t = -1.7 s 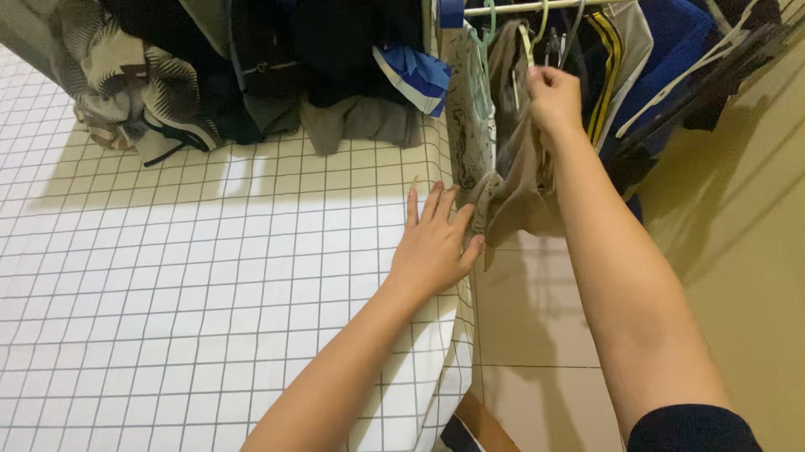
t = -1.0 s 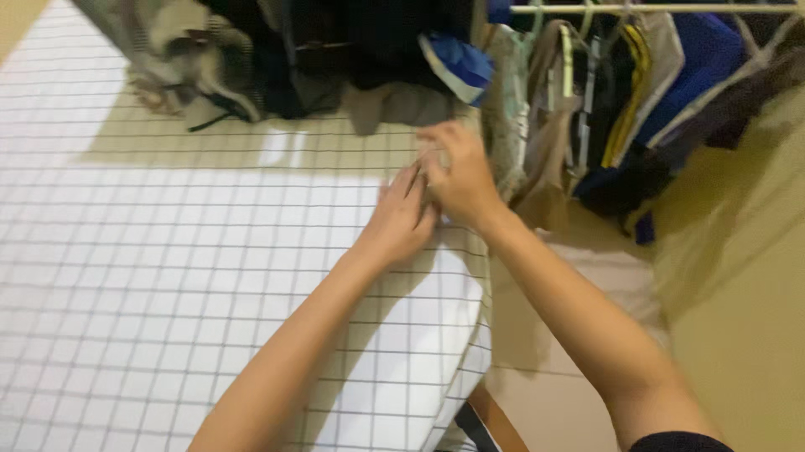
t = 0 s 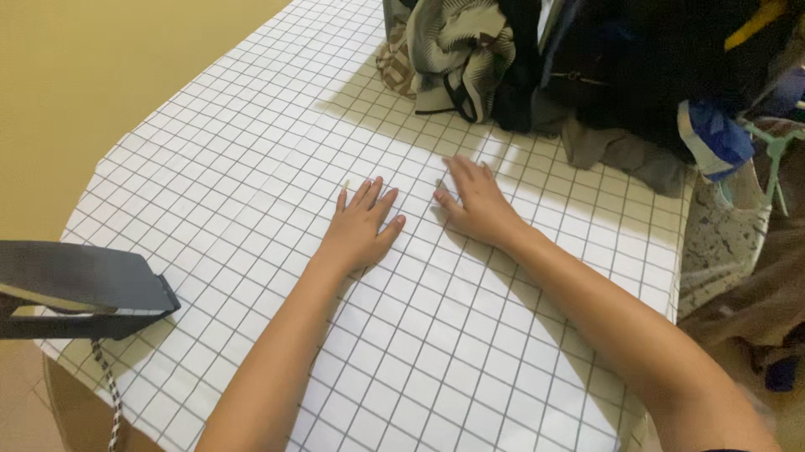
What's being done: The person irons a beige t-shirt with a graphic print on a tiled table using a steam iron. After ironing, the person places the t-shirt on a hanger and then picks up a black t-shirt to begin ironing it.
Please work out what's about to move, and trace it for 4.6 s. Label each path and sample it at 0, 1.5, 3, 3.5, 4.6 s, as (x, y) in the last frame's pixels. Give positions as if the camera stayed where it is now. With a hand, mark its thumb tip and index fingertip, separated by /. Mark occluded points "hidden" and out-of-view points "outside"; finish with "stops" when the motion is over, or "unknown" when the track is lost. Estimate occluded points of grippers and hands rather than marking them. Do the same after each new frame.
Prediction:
black t-shirt with yellow and white print: (517, 73) (380, 198) (358, 222) (351, 226) (351, 222)
gray and cream striped garment: (459, 56) (459, 56) (414, 131) (470, 61) (471, 58)
left hand: (401, 219)/(394, 190) (277, 189)/(295, 185) (363, 222)/(354, 213) (363, 218)/(348, 188) (355, 210)/(350, 198)
right hand: (436, 193)/(444, 157) (401, 302)/(391, 269) (437, 166)/(430, 146) (501, 62)/(524, 20) (470, 36)/(466, 28)

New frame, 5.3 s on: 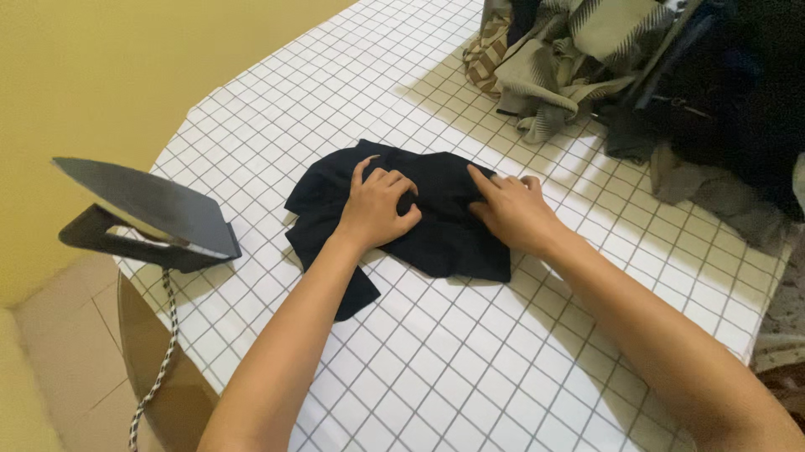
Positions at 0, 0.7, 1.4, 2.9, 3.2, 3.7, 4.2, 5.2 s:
black t-shirt with yellow and white print: (421, 220) (446, 277) (470, 278) (497, 255) (480, 275) (493, 294) (503, 259) (459, 306)
left hand: (417, 208)/(413, 196) (326, 191)/(336, 178) (371, 272)/(357, 224) (363, 244)/(357, 229) (293, 219)/(319, 205) (356, 256)/(385, 208) (422, 305)/(425, 251) (381, 224)/(402, 216)
right hand: (473, 211)/(471, 169) (514, 234)/(513, 211) (492, 165)/(494, 164) (547, 144)/(552, 133) (517, 195)/(524, 167) (438, 257)/(428, 241) (592, 112)/(578, 105) (454, 234)/(463, 156)

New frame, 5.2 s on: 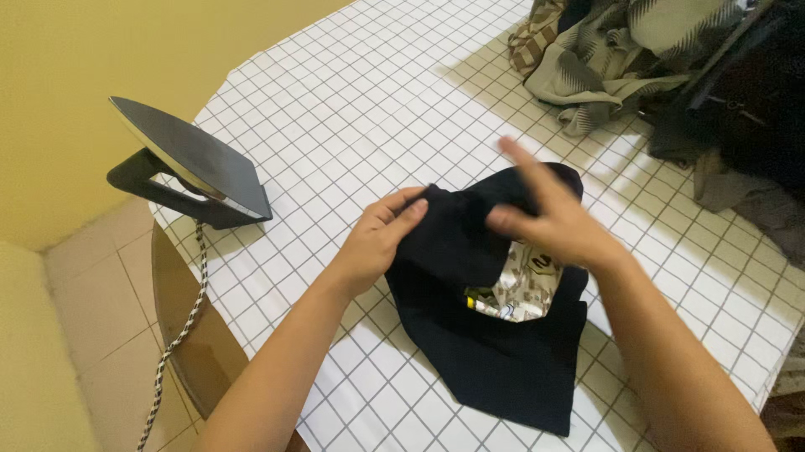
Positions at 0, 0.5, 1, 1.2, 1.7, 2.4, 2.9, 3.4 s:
black t-shirt with yellow and white print: (491, 295) (498, 291) (516, 222) (530, 234) (550, 208) (498, 252) (567, 313) (451, 265)
left hand: (422, 204)/(441, 199) (410, 259)/(429, 194) (355, 171)/(367, 199) (396, 239)/(405, 234) (414, 202)/(424, 197) (430, 261)/(415, 260) (510, 350)/(491, 360) (290, 196)/(300, 200)
right hand: (492, 223)/(509, 144) (565, 177)/(553, 154) (682, 120)/(651, 134) (665, 125)/(636, 137) (727, 131)/(696, 126) (594, 176)/(588, 180) (625, 178)/(633, 180) (552, 90)/(559, 70)

